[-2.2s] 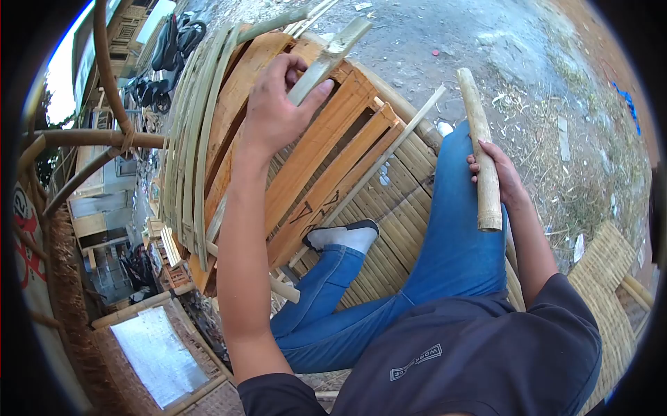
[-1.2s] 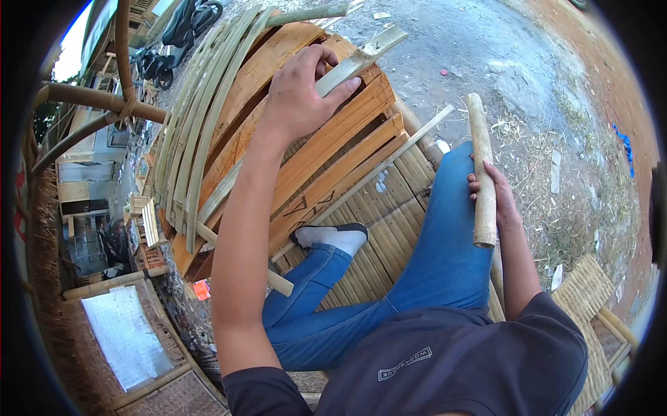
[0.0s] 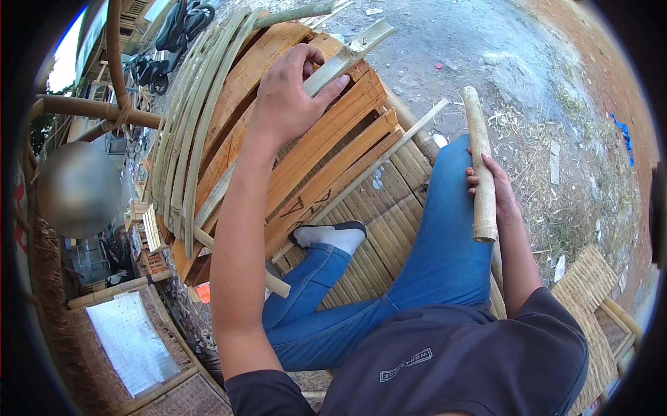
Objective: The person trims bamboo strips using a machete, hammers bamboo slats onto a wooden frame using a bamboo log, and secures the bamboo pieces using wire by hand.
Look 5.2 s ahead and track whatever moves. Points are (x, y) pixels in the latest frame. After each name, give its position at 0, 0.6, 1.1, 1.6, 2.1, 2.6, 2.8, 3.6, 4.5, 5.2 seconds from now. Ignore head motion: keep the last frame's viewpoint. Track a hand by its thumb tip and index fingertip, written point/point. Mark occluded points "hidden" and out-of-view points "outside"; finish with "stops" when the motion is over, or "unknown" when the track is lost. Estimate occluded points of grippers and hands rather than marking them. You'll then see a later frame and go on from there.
short thick bamboo log: (482, 163) (483, 166) (476, 168) (468, 154) (452, 139) (475, 135) (475, 126) (478, 119) (424, 96) (437, 81)
left hand: (346, 82)/(317, 69) (344, 80)/(314, 67) (347, 74)/(327, 62) (337, 64)/(327, 54) (340, 51)/(330, 42) (340, 39)/(331, 27) (346, 43)/(336, 27) (354, 50)/(345, 26) (352, 46)/(326, 10) (336, 35)/(297, 2)
right hand: (485, 155)/(470, 151) (486, 141)/(474, 151) (488, 157)/(460, 154) (477, 154)/(452, 142) (470, 148)/(442, 138) (485, 119)/(456, 117) (492, 120)/(460, 117) (490, 109)/(460, 114) (455, 122)/(421, 102) (445, 115)/(433, 98)

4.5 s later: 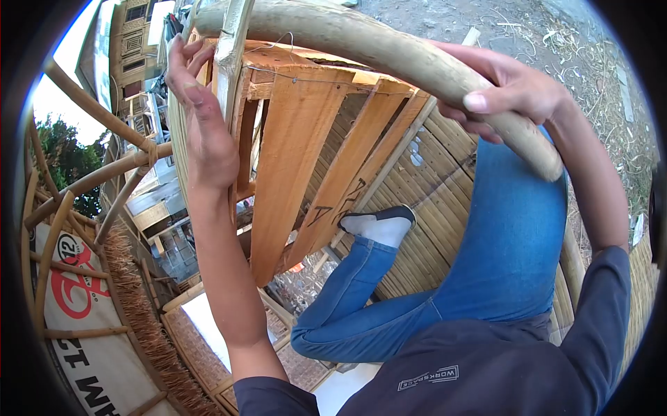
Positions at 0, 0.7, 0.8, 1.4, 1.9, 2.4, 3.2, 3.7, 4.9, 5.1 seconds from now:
short thick bamboo log: (401, 57) (432, 14) (440, 15) outside outside hidden hidden hidden hidden hidden
left hand: (192, 91)/(180, 36) (149, 118)/(143, 62) (150, 119)/(146, 62) (162, 112)/(143, 69) (161, 93)/(149, 69) (168, 90)/(154, 74) (171, 83)/(167, 69) (166, 82)/(174, 64) (198, 74)/(186, 56) (183, 73)/(187, 63)
right hand: (466, 101)/(410, 62) (463, 70)/(441, 42) (472, 72)/(446, 39) outside (561, 141)/outside unknown

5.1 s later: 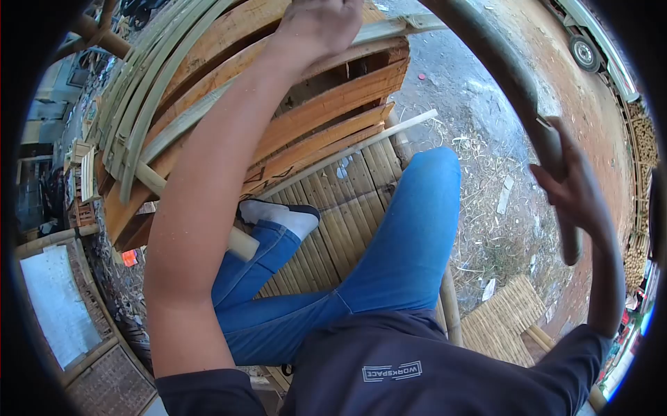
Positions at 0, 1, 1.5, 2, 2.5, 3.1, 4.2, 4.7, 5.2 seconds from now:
short thick bamboo log: (529, 104) (630, 163) (558, 100) (615, 126) (539, 122) (594, 99) (552, 106) (607, 91) (498, 129)
left hand: outside outside outside outside outside outside outside outside (367, 6)/outside
right hand: (554, 145)/(558, 119) (605, 143)/(608, 113) (551, 164)/(556, 118) (566, 160)/(578, 113) (537, 182)/(550, 133) (582, 154)/(595, 97) (580, 167)/(573, 100) (603, 141)/(594, 84) (422, 163)/(440, 145)

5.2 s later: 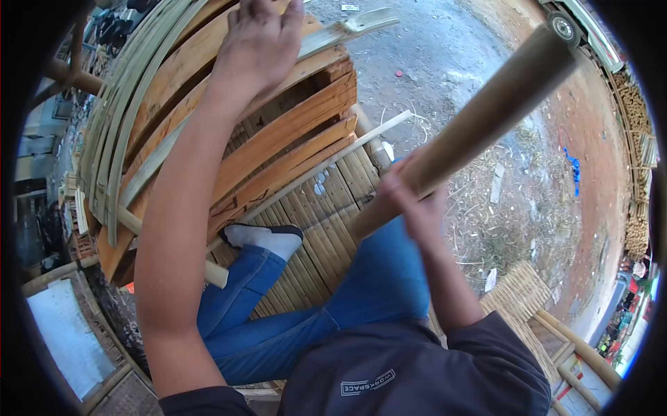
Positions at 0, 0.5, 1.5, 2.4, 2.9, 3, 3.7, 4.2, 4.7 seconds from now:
short thick bamboo log: (469, 130) (345, 198) (330, 212) stops
left hand: (304, 22)/outside (301, 3)/(278, 2) (318, 4)/(299, 13) (324, 4)/(301, 14) (327, 12)/(306, 15) (329, 10)/(307, 13) (323, 20)/(304, 15) stops
right hand: (384, 182)/(404, 159) (326, 222)/(340, 214) (356, 39)/(351, 29) (366, 40)/(337, 20) (364, 34)/(336, 29) (355, 33)/(329, 30) (356, 34)/(335, 34) (353, 44)/(338, 40) (345, 41)/(333, 37)

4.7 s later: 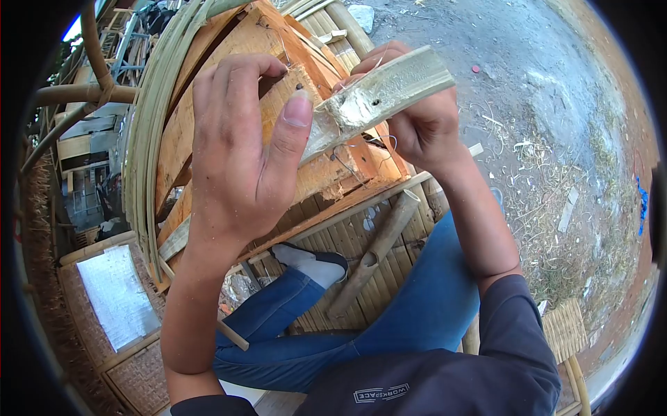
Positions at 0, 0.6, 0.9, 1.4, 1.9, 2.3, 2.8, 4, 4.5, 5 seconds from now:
left hand: (308, 102)/(279, 70) (309, 103)/(279, 58) (309, 103)/(277, 59) (311, 116)/(273, 63) (314, 111)/(274, 52) (326, 114)/(273, 50) (317, 110)/(270, 49) (309, 99)/(268, 41) (299, 95)/(265, 41) (302, 97)/(265, 42)
right hand: (373, 91)/(350, 91) (359, 93)/(352, 86) (363, 110)/(349, 110) (358, 124)/(350, 120) (359, 112)/(357, 97) (344, 103)/(338, 94) (364, 109)/(359, 111) (367, 106)/(356, 100) (406, 95)/(401, 131) (373, 117)/(380, 102)

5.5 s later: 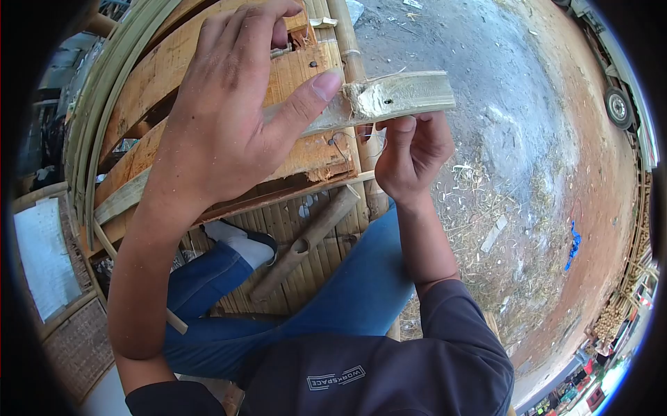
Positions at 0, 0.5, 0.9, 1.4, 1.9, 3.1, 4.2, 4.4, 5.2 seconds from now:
right hand: (400, 113)/(380, 109) (396, 106)/(371, 88) (396, 110)/(370, 101) (395, 100)/(364, 84) (377, 103)/(390, 96) (376, 105)/(363, 99) (417, 87)/(385, 77) (406, 79)/(374, 67) (450, 64)/(406, 80)

